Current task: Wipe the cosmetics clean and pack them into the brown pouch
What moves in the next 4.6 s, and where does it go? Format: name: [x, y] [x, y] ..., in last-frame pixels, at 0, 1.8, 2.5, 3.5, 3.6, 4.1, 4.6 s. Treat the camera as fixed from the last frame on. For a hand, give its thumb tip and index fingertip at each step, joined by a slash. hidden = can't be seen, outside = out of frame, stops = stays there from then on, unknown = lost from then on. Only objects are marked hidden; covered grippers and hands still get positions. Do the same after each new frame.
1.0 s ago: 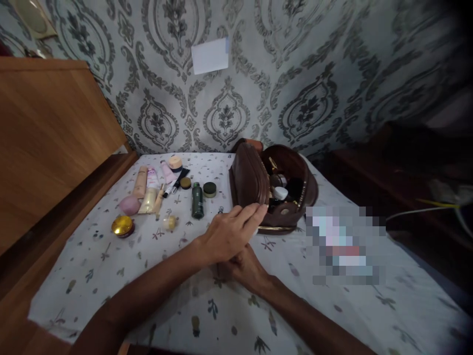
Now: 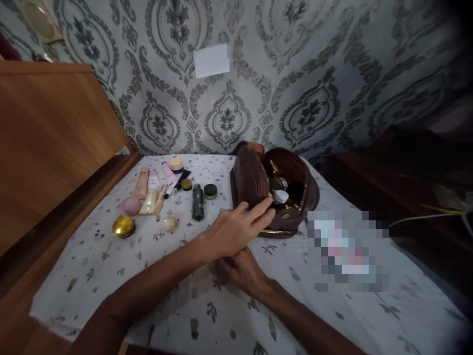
left hand: [250, 220]/[271, 211] [150, 185]/[156, 178] [274, 235]/[289, 224] [260, 241]/[285, 228] [261, 241]/[285, 228] [261, 242]/[283, 229] [248, 235]/[276, 219]
right hand: [219, 255]/[211, 256] [214, 252]/[211, 259] [316, 202]/[293, 197] [314, 200]/[318, 208] [312, 198]/[314, 207] [303, 213]/[307, 218] [305, 210]/[304, 214]

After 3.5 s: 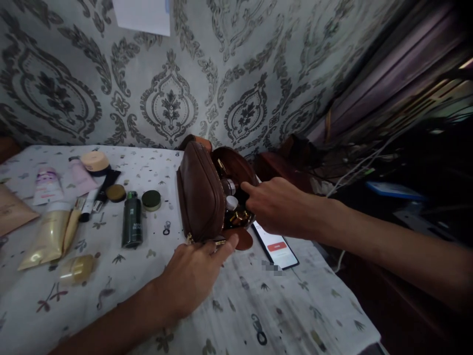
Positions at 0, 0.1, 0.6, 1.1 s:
left hand: [211, 259]/[234, 238] [211, 258]/[234, 238] [212, 260]/[232, 239] [198, 254]/[226, 229]
right hand: [259, 206]/[261, 213] [258, 205]/[258, 213] [251, 223]/[253, 225] [252, 218]/[250, 221]

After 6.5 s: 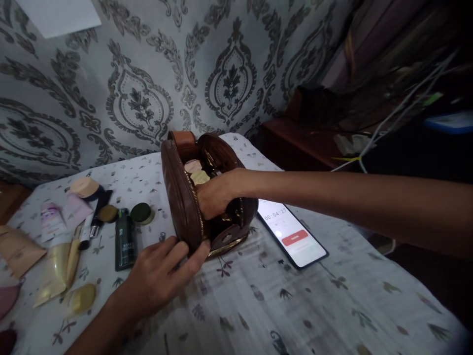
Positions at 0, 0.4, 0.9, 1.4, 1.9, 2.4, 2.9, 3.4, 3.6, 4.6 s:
dark green bottle: [124, 239] [124, 239] [124, 239] [124, 239] [124, 239] [124, 239] [118, 239] [114, 246] [114, 249] [98, 261]
left hand: [189, 256]/[205, 245] [187, 256]/[206, 244] [184, 260]/[206, 246] [136, 341]/[148, 327] outside/[59, 340] [114, 253]/[113, 240] [125, 254]/[116, 234] [117, 261]/[111, 237] [113, 260]/[111, 241] [42, 221]/[46, 209]

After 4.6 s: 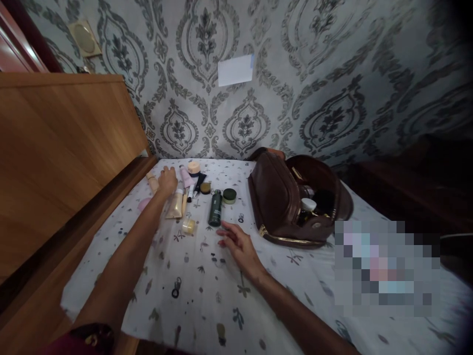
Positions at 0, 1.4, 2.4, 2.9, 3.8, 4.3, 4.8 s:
dark green bottle: [215, 208] [215, 208] [224, 223] [220, 242] [211, 248] [210, 244] [214, 237]
white wipe: hidden hidden hidden hidden [186, 217] [192, 216] [208, 225]
right hand: [223, 235]/[218, 222] [222, 236]/[218, 224] [228, 226]/[223, 214] [218, 242]/[212, 235] [214, 251]/[204, 235] [209, 255]/[204, 230] [207, 255]/[207, 229]

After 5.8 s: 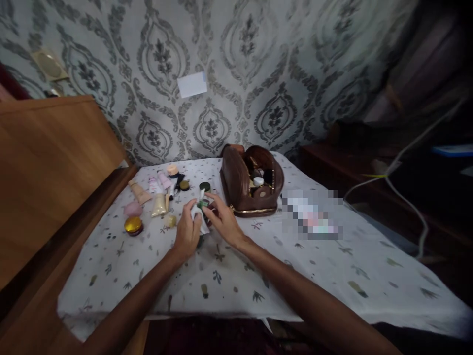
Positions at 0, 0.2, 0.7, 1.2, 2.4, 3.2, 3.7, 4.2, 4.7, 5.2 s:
dark green bottle: [203, 213] [204, 213] [204, 222] [208, 223] [210, 234] [209, 218] [189, 216] [200, 195] [246, 170] [292, 140]
white wipe: [199, 216] [201, 219] [195, 238] [204, 234] [207, 237] [182, 232] [160, 203] [200, 216] [236, 196] [239, 183]
left hand: [198, 213]/[195, 201] [201, 219]/[201, 204] [197, 243]/[195, 225] [205, 228]/[204, 211] [208, 223]/[208, 214] [190, 223]/[190, 223] [166, 197]/[172, 198] [205, 208]/[212, 204] [247, 183]/[243, 181] [247, 183]/[249, 175]
right hand: [202, 208]/[200, 197] [202, 211]/[200, 200] [210, 210]/[210, 204] [211, 212]/[207, 205] [211, 214]/[207, 207] [224, 204]/[225, 199] [198, 231]/[208, 228] [211, 214]/[213, 220] [265, 176]/[264, 177] [299, 131]/[295, 134]

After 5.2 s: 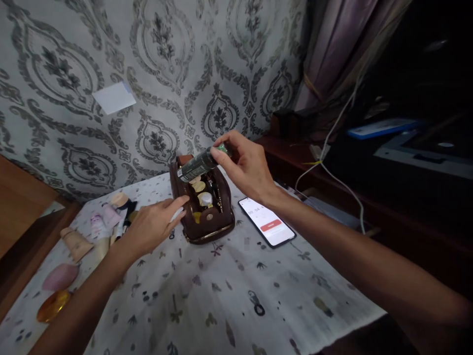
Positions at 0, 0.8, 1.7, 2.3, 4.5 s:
dark green bottle: [201, 164] [185, 176] [185, 183] [179, 180] hidden
brown leather pouch: [202, 201] [203, 199] [203, 197] [202, 194] [188, 202]
right hand: [210, 149]/[213, 150] [183, 179]/[181, 172] [191, 188]/[189, 185] [193, 182]/[209, 193] [134, 278]/[137, 276]

